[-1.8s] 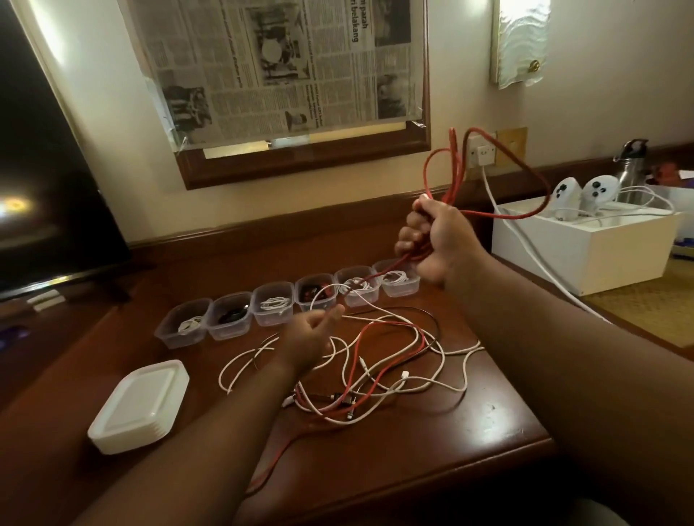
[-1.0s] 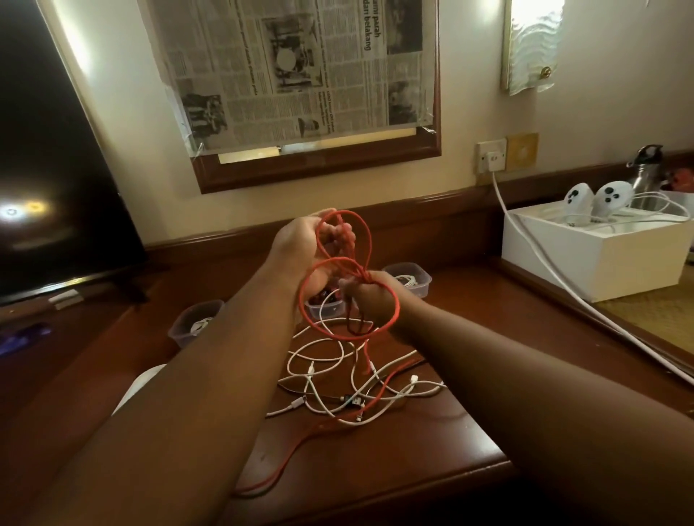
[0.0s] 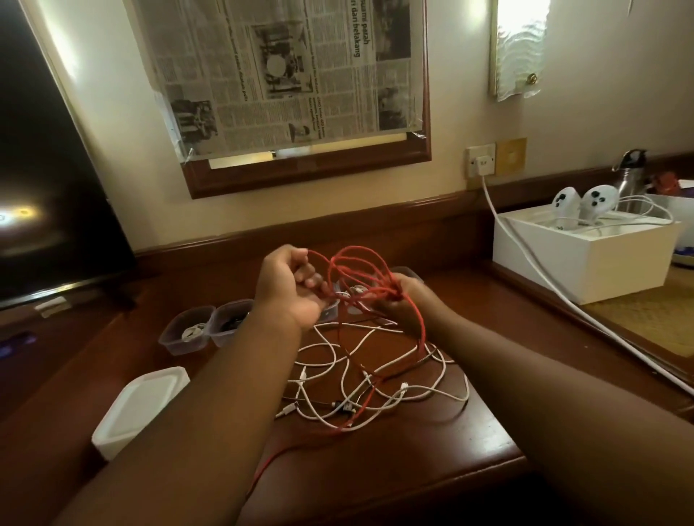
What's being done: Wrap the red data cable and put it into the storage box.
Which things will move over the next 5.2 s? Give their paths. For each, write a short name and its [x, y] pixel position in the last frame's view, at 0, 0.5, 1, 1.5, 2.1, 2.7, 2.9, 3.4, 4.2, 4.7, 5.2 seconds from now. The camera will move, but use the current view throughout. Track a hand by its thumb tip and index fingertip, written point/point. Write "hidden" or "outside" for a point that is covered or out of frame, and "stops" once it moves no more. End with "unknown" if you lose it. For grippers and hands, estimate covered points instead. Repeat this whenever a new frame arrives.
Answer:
long red data cable: [374, 284] [400, 256] [416, 251] [347, 299] [393, 238] [346, 498] [393, 402] [346, 318] [345, 279] [341, 288] [328, 312]
left hand: [308, 257]/[300, 264] [315, 265]/[346, 279] [315, 297]/[306, 305] [317, 233]/[326, 237] [349, 317]/[353, 353] [320, 303]/[305, 332] [322, 291]/[322, 317] [340, 267]/[356, 273] [339, 303]/[347, 319] [339, 302]/[348, 309] [323, 300]/[327, 312]
right hand: [373, 287]/[371, 293] [380, 266]/[376, 279] [399, 260]/[401, 271] [323, 334]/[320, 325] [377, 246]/[370, 257] [372, 405]/[314, 387] [351, 353]/[325, 362] [328, 324]/[312, 342] [346, 280]/[344, 284] [349, 214]/[336, 237] [326, 295]/[339, 334]

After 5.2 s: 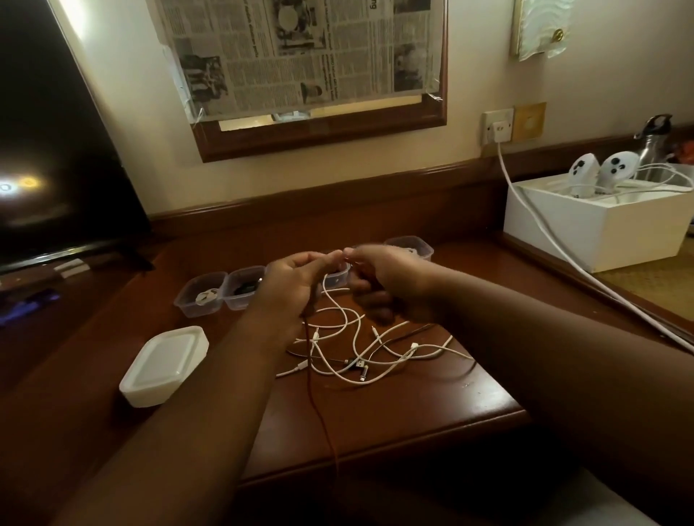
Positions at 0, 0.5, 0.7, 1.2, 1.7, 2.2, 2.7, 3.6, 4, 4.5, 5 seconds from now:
long red data cable: [347, 266] [340, 325] [337, 318] [342, 298] [334, 281] [374, 214] [366, 237] [382, 216] [344, 274] [396, 197] [360, 249]
left hand: [343, 254]/[346, 266] [332, 277]/[341, 281] [328, 263]/[335, 272] [352, 263]/[359, 267] [340, 273]/[330, 274] [352, 280]/[361, 280] [338, 249]/[350, 254] [359, 271]/[374, 279] [351, 271]/[336, 271] [367, 281]/[378, 283] [349, 250]/[353, 258]
right hand: [345, 250]/[359, 285] [321, 252]/[329, 268] [319, 260]/[326, 277] [352, 217]/[346, 238] [330, 251]/[355, 304] [349, 225]/[349, 240] [364, 195]/[346, 237] [403, 168]/[362, 214] [330, 239]/[347, 293] [373, 177]/[354, 230] [366, 186]/[367, 261]

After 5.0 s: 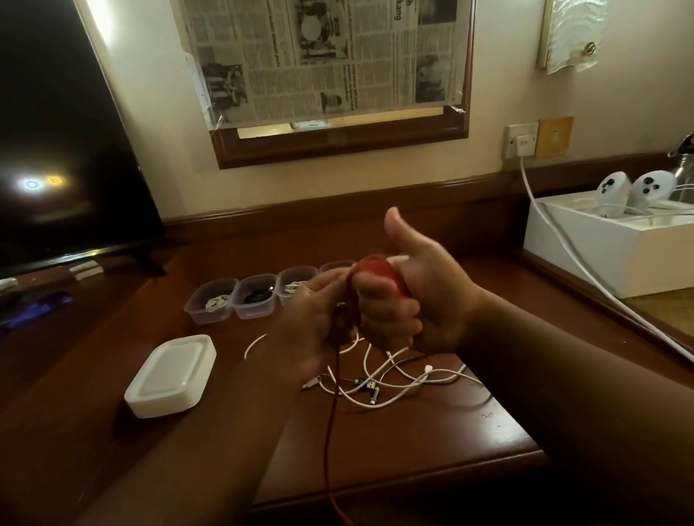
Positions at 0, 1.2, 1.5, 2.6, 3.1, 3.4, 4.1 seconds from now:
long red data cable: [380, 273] [397, 244] [387, 279] [386, 277] [413, 248] [381, 309] [413, 240]
left hand: [367, 273]/[371, 280] [377, 297]/[385, 294] [353, 263]/[353, 272] [366, 259]/[380, 273] [383, 308]/[386, 318] [373, 280]/[360, 281] [387, 307]/[398, 311]
right hand: [389, 206]/[387, 289] [351, 246]/[379, 295] [374, 215]/[376, 289] [362, 239]/[394, 298] [384, 238]/[382, 268] [360, 249]/[371, 325] [372, 235]/[388, 281]

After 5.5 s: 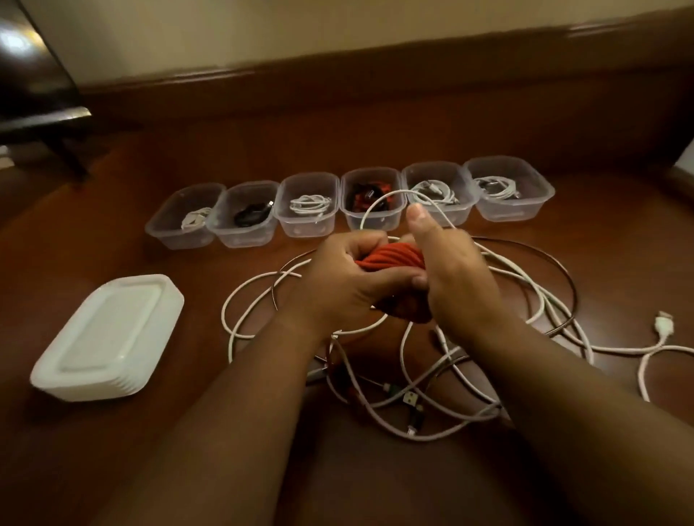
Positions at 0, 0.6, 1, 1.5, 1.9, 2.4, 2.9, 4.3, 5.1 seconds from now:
long red data cable: [396, 271] [395, 301] [386, 296] [383, 280] [393, 274] [407, 252] [400, 270] [409, 265] [427, 228]
left hand: [425, 281]/[410, 271] [408, 258]/[404, 283] [403, 244]/[391, 272] [403, 237]/[398, 256] [350, 225]/[374, 226] [367, 236]/[398, 233] [417, 284]/[398, 231] [376, 248]/[384, 275] [384, 236]/[395, 231]
right hand: [408, 206]/[392, 280] [421, 292]/[363, 278] [387, 292]/[369, 263] [378, 263]/[381, 260] [401, 239]/[393, 262] [429, 220]/[408, 226] [408, 246]/[417, 255] [415, 241]/[423, 248] [447, 206]/[423, 227]

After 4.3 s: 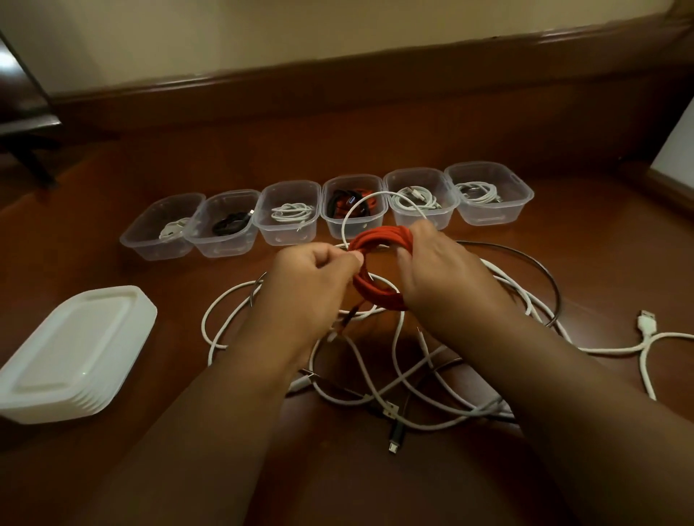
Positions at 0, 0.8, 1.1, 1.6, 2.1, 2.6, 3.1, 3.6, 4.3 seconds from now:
long red data cable: [385, 268] [399, 228] [399, 230] [379, 256] [384, 251] [391, 240] [396, 224] [386, 231] [385, 249]
left hand: [351, 251]/[359, 278] [355, 236]/[368, 233] [380, 250]/[396, 244] [400, 279]/[393, 246] [368, 284]/[373, 241] [363, 271]/[364, 229] [362, 267]/[358, 270] [376, 279]/[369, 240] [399, 292]/[390, 238]
right hand: [391, 243]/[399, 251] [420, 205]/[396, 227] [417, 211]/[402, 219] [393, 228]/[382, 243] [395, 226]/[388, 232] [409, 213]/[400, 226] [416, 205]/[398, 216] [404, 213]/[383, 226] [377, 237]/[381, 231]

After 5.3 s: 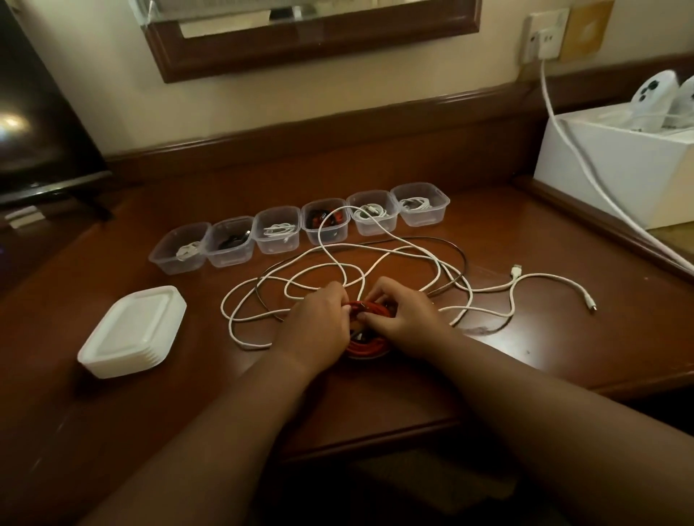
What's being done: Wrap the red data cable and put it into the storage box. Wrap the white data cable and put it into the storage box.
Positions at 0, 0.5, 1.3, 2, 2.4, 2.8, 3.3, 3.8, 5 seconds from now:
long red data cable: [367, 329] [364, 329] [366, 328] [366, 327] [372, 316] [344, 295] [290, 285] [241, 259] [188, 246]
left hand: [349, 300]/[348, 303] [361, 300]/[353, 311] [350, 296]/[368, 294] [367, 292]/[376, 294] [370, 276]/[372, 280] [339, 252]/[346, 250] [273, 245]/[285, 242] [228, 254]/[227, 241] [172, 245]/[173, 235]
right hand: [356, 314]/[363, 302] [358, 315]/[366, 303] [361, 309]/[369, 298] [362, 313]/[370, 294] [372, 284]/[370, 283] [340, 271]/[336, 261] [286, 261]/[279, 250] [243, 232]/[242, 227] [254, 285]/[254, 266]

